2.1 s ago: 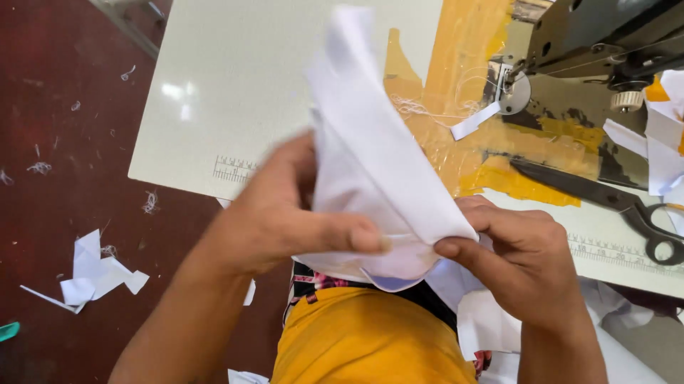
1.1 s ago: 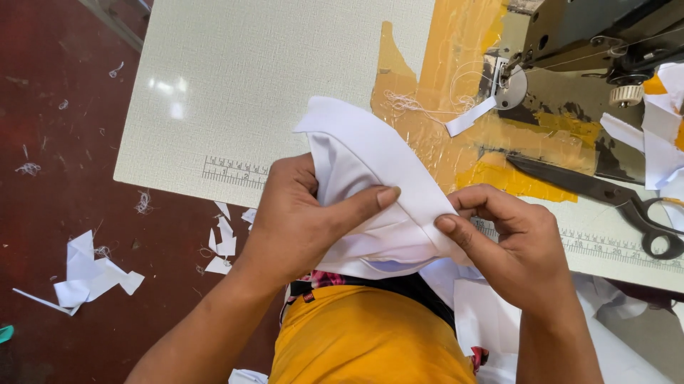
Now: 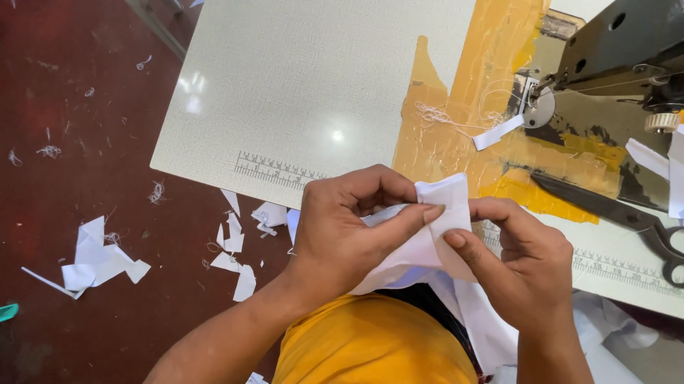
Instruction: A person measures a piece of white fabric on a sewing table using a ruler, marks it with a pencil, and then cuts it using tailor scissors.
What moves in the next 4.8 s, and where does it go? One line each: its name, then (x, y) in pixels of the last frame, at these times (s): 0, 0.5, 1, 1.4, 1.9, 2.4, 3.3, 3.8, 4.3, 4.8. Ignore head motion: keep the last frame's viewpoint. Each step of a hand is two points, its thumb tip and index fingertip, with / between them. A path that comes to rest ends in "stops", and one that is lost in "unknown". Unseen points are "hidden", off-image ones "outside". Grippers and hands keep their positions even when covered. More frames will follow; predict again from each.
white fabric garment: (427, 235) (430, 244) (427, 248) (421, 240) (317, 220) (324, 140) (343, 190) (286, 215) (461, 270) (480, 242)
left hand: (432, 207)/(413, 212) (433, 219)/(429, 204) (428, 239)/(415, 235) (420, 230)/(398, 232) (213, 159)/(203, 130) (204, 2)/(150, 59) (413, 237)/(407, 202) (411, 287)/(402, 270) (434, 297)/(415, 288) (420, 310)/(409, 309)
right hand: (452, 232)/(460, 215) (454, 221)/(460, 218) (445, 235)/(443, 226) (433, 247)/(437, 233) (457, 292)/(453, 276) (617, 227)/(622, 209) (429, 246)/(449, 219) (458, 294)/(466, 281) (486, 263)/(481, 244) (421, 304)/(417, 278)

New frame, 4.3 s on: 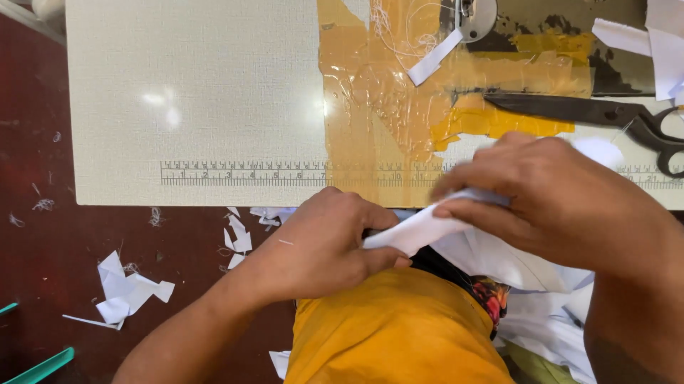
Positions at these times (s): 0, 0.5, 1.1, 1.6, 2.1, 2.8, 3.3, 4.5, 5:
white fabric garment: (422, 227) (446, 188) (463, 193) (469, 202) (457, 236) (375, 257) (267, 207) (236, 168) (254, 137)
left hand: (402, 261)/(382, 257) (390, 278)/(380, 280) (395, 271)/(380, 260) (393, 264)/(387, 267) (358, 273)/(349, 258) (184, 246)/(191, 217) (233, 137)/(245, 176) outside outside
right hand: (442, 214)/(437, 193) (398, 269)/(392, 242) (418, 243)/(415, 233) (421, 258)/(420, 233) (497, 228)/(505, 208) (631, 285)/(581, 264) (420, 137)/(413, 14) (415, 143)/(427, 139) (447, 165)/(449, 146)

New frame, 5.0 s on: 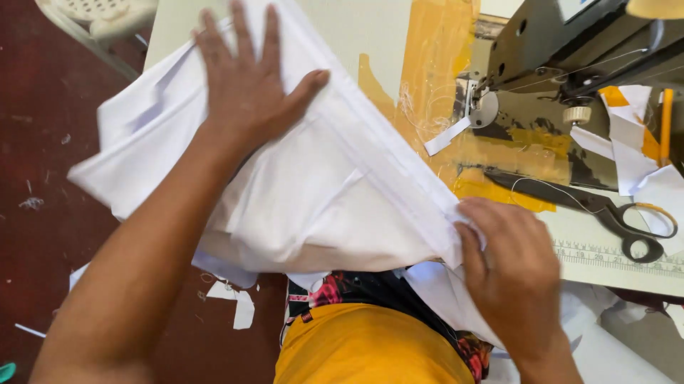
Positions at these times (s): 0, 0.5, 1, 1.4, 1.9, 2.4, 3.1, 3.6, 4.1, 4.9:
white fabric garment: (294, 176) (309, 160) (305, 172) (306, 196) (305, 201) (316, 192) (308, 181) (298, 197) (287, 185) (298, 187)
yellow ruler: (651, 146) (651, 146) (651, 146) (651, 146) (651, 146) (651, 146) (651, 146) (635, 175) (608, 224) (267, 154)
left hand: (325, 71)/(271, 6) (359, 10)/outside (372, 57)/outside (390, 112)/(381, 54) (391, 140)/(378, 73) (390, 108)/(386, 41) (351, 66)/(365, 55) (373, 143)/(366, 130) (376, 169)/(379, 123) (312, 152)/(329, 144)
right hand: (456, 224)/(459, 208) (383, 307)/(390, 264) (398, 298)/(393, 267) (398, 224)/(396, 182) (413, 173)/(403, 131) (523, 184)/(527, 161) (655, 188)/(662, 167) unknown

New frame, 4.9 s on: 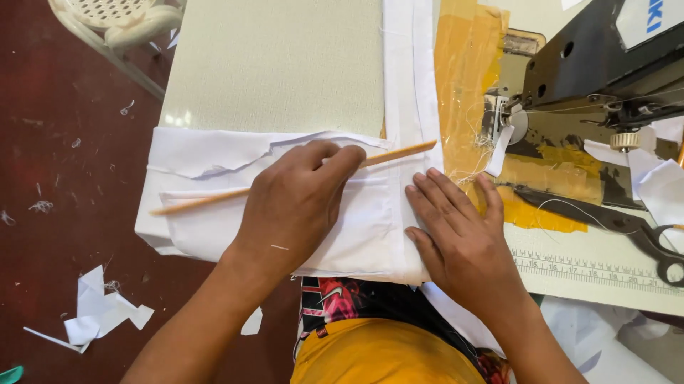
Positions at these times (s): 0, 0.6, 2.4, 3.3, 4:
white fabric garment: (321, 208) (321, 208) (317, 181) (294, 162) (295, 161)
yellow ruler: (294, 178) (279, 166) hidden (286, 243) (284, 235)
left hand: (335, 170)/(353, 164) (343, 164)/(357, 147) unknown
right hand: (409, 226)/(408, 190) (417, 222)/(413, 190) (429, 220)/(418, 194) (433, 236)/(422, 213) (435, 233)/(425, 213)

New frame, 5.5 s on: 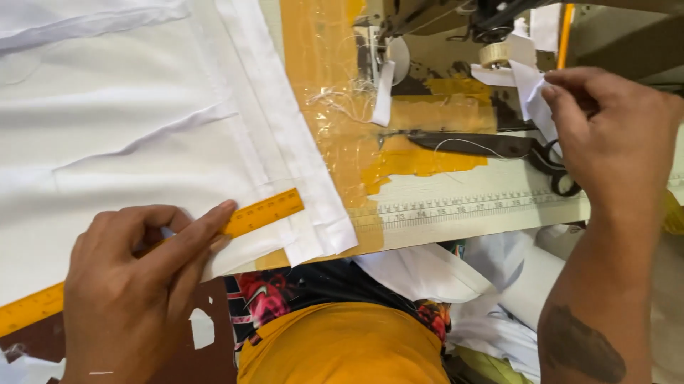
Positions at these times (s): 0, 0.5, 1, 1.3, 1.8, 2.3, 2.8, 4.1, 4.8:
white fabric garment: (150, 133) (150, 133) (150, 133) (150, 133) (150, 133) (170, 196) (158, 191) (144, 193) (139, 194)
yellow ruler: (134, 267) (129, 262) (118, 266) (115, 271) (111, 268) (39, 180) (47, 158) (42, 161) (20, 122)
yellow pencil: (565, 35) (553, 117) (540, 203) (408, 226) (375, 223) (310, 238) (301, 238) (323, 99) (318, 230)
left hand: (212, 239)/(227, 205) (224, 224)/(231, 197) (217, 222)/(223, 202) (218, 226)/(220, 203) (213, 223)/(220, 201) (159, 135)/(158, 113) (155, 122)/(151, 97) (155, 122)/(155, 98) (137, 82)/(136, 56)

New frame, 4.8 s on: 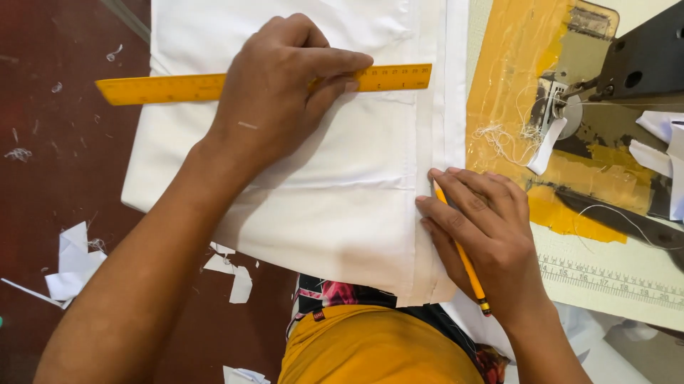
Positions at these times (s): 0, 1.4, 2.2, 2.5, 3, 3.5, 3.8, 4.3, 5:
yellow ruler: (265, 84) (273, 63) (273, 63) (272, 62) (274, 62) (272, 63) (272, 63) (272, 63) (275, 42)
yellow pencil: (462, 249) (464, 247) (464, 246) (464, 247) (464, 246) (471, 245) (518, 149) (501, 109) (447, 221)
left hand: (354, 77)/(366, 57) (360, 61)/(374, 43) (358, 60)/(373, 41) (357, 59)/(373, 42) (362, 59)/(374, 39) (364, 59)/(374, 38) (363, 60)/(374, 40) (364, 60)/(374, 41) (369, 38)/(382, 20)
right hand: (426, 213)/(423, 203) (429, 211)/(425, 201) (429, 212)/(424, 201) (428, 211)/(424, 201) (428, 212)/(424, 201) (430, 218)/(430, 196) (468, 114)/(469, 96) (452, 86)/(444, 85) (412, 193)/(410, 180)

